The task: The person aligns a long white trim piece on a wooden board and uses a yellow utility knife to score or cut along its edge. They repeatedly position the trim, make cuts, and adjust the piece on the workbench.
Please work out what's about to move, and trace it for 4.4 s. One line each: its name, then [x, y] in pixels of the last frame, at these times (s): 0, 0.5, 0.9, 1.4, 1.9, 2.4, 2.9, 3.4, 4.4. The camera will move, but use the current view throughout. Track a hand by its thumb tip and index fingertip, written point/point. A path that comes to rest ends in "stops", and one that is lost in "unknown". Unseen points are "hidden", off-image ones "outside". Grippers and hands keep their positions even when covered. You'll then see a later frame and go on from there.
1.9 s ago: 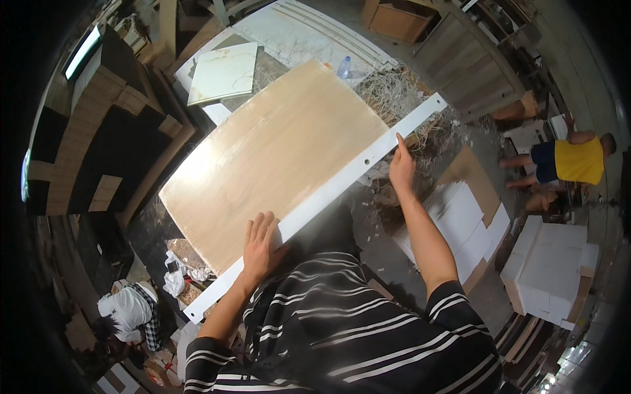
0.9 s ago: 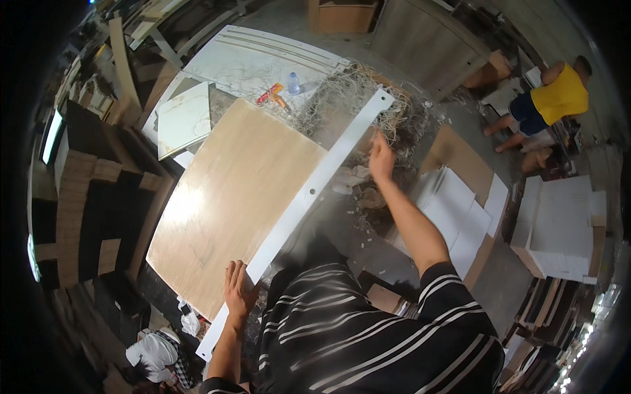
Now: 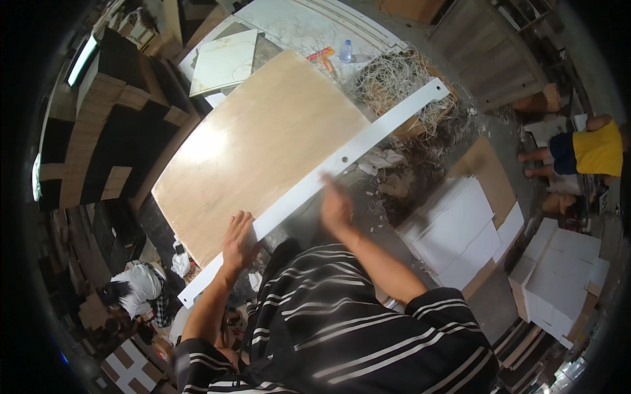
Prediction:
long white trim piece: [298, 195] [304, 189] [302, 190] [321, 174] [342, 155] [337, 162] [339, 159] [347, 150] [344, 150]
left hand: [257, 242]/[252, 219] [269, 231]/[261, 207] [239, 256]/[226, 237] [257, 244]/[245, 223] [276, 227]/[264, 204] [233, 265]/[218, 246] [229, 270]/[213, 250] [219, 272]/[209, 252] [223, 275]/[212, 251]
right hand: [329, 190]/[325, 174] [299, 212]/[293, 196] [326, 188]/[324, 168] [287, 225]/[273, 213] [298, 215]/[289, 200] [276, 242]/[265, 226] [260, 247]/[252, 232] [343, 172]/[339, 154] [318, 193]/[315, 175]

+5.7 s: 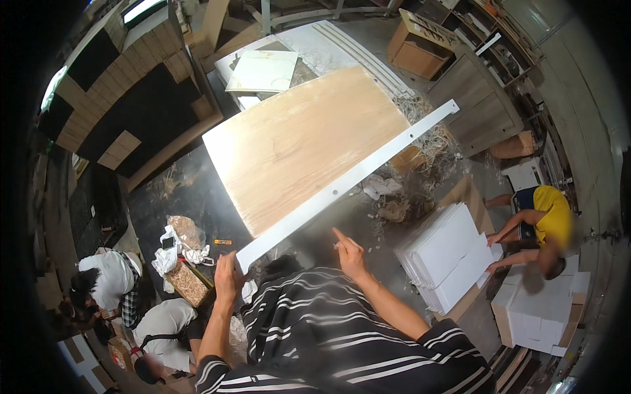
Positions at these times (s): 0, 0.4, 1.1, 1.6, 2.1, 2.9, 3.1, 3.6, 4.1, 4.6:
long white trim piece: [370, 164] [366, 156] [359, 132] [363, 135] [357, 152] stops
left hand: [247, 272]/[234, 253] [246, 277]/[234, 257] [325, 263]/[297, 259] [321, 243]/[311, 252] [308, 233]/[316, 245] [309, 235]/[313, 249] [311, 233]/[315, 247] [314, 228]/[319, 244] stops
right hand: [341, 243]/[335, 228] [358, 234]/[353, 219] [379, 240]/[374, 226] [354, 243]/[346, 228] [339, 253]/[321, 239] [339, 258]/[319, 248] [338, 263]/[318, 253] [341, 276]/[323, 266] [341, 236]/[330, 219] [341, 264]/[323, 251]

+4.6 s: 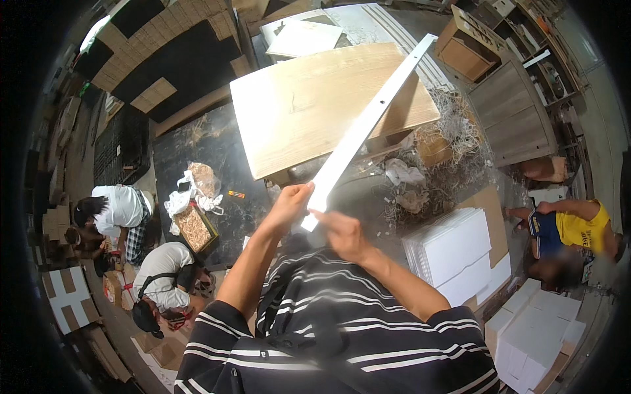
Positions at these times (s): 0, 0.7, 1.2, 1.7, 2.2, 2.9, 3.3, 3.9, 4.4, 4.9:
long white trim piece: [370, 116] [363, 111] [328, 102] [326, 86] [335, 91] [317, 128] [319, 123] [331, 121] [325, 89] [330, 102]
yellow utility knife: hidden hidden [348, 234] [376, 245] [405, 258] [422, 248] [435, 236] [429, 228] [380, 214] [371, 220]
left hand: [312, 182]/[318, 198] [300, 178]/[314, 185] [221, 191]/[231, 186] [283, 140]/[271, 121] [326, 109]/[313, 100] [247, 109]/[255, 94] [358, 126]/[348, 116] [360, 142]/[360, 125] [352, 201]/[348, 205] [350, 204]/[351, 206]
right hand: [333, 223]/[316, 204] [330, 241]/[320, 220] [343, 236]/[342, 214] [374, 232]/[378, 220] [407, 247]/[406, 240] [430, 241]/[425, 237] [440, 224]/[438, 225] [419, 222]/[419, 222] [369, 208]/[368, 208] [370, 223]/[374, 210]

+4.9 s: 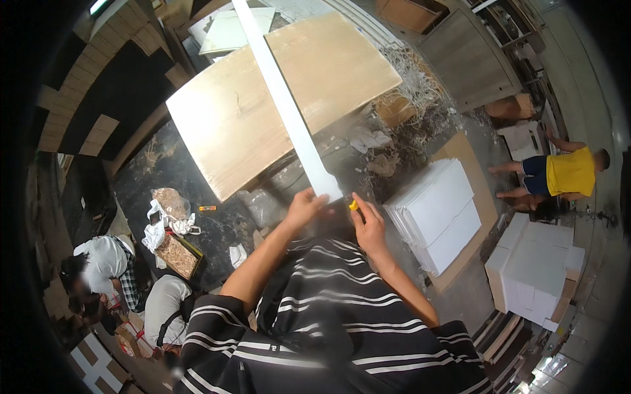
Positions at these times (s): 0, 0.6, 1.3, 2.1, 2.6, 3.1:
long white trim piece: [279, 91] [281, 96] [283, 104] [283, 108] [283, 111] [284, 114]
left hand: [327, 194]/[328, 194] [326, 195]/[328, 197] [323, 199]/[326, 200] [319, 200]/[322, 201] stops
right hand: [353, 210]/[354, 195] [354, 221]/[355, 209] [354, 214]/[353, 202] [351, 215]/[349, 203] [341, 204]/[338, 192] [344, 203]/[340, 192]

